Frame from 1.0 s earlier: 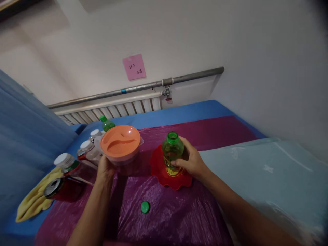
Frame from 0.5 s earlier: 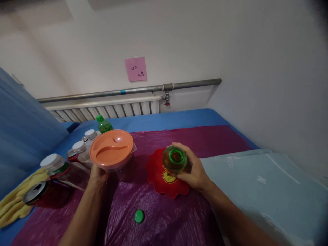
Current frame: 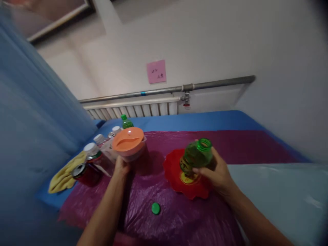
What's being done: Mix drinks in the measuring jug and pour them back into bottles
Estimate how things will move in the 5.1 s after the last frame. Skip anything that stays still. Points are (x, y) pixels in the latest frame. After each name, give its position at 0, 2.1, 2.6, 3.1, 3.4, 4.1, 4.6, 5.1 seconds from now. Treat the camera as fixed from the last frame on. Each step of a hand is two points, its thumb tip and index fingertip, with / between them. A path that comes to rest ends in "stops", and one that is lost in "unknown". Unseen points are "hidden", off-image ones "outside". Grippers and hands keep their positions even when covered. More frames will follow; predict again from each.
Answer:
clear measuring jug with orange lid: (131, 148) (134, 146) (137, 144) (140, 142) stops
green plastic bottle: (195, 158) (187, 162) (186, 161) stops
right hand: (191, 166)/(194, 143) (188, 169)/(182, 145) stops

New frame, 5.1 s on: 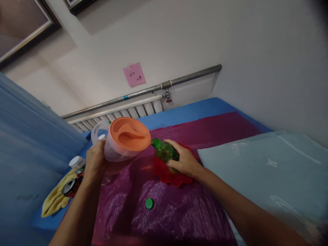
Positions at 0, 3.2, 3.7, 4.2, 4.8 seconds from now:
clear measuring jug with orange lid: (125, 144) hidden (124, 145) (130, 149) (123, 152)

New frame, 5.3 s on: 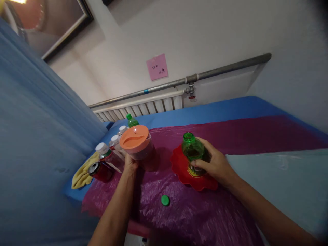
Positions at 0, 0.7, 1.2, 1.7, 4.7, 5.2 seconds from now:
green plastic bottle: (194, 152) (193, 153) (195, 156) (190, 157) (252, 109) (252, 109)
green bottle cap: (165, 200) (165, 200) (162, 179) (178, 146) (260, 86) (260, 86)
left hand: (133, 140)/(136, 137) (145, 176)/(142, 174) (167, 182)/(163, 175) (185, 147)/(178, 141) unknown
right hand: (193, 159)/(190, 138) (193, 161)/(191, 138) (195, 163)/(189, 139) (193, 165)/(184, 142) (245, 139)/(240, 134) (245, 137)/(245, 129)

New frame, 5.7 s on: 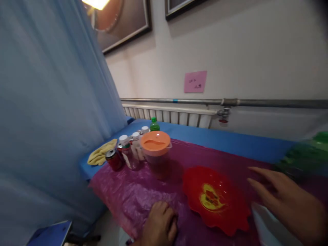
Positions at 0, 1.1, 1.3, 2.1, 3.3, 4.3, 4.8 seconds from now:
clear bottle with red and green label: (130, 155) (126, 161) (137, 181) (197, 204) (227, 188) (223, 185) (215, 181)
white bottle cap: (124, 139) (115, 144) (123, 156) (174, 176) (172, 211) stops
left hand: (173, 217)/(178, 216) (121, 148)/(118, 142) (130, 162)/(127, 152) (178, 177)/(172, 156) (146, 153)/(150, 155) (150, 146)/(153, 144) unknown

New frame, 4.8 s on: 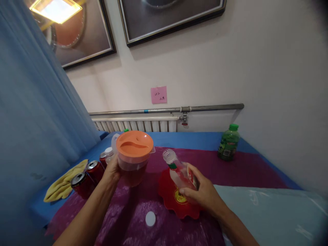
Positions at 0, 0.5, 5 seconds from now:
clear measuring jug with orange lid: (133, 160) (137, 154) (134, 148)

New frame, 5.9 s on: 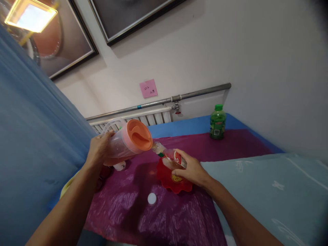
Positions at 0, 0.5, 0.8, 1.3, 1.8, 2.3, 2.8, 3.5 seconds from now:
clear measuring jug with orange lid: (127, 143) (131, 147) (133, 150) (138, 154) (140, 154) (138, 152) stops
white bottle cap: (152, 198) (152, 198) (152, 198) (152, 198) (152, 198) (152, 198) (152, 198) (147, 155)

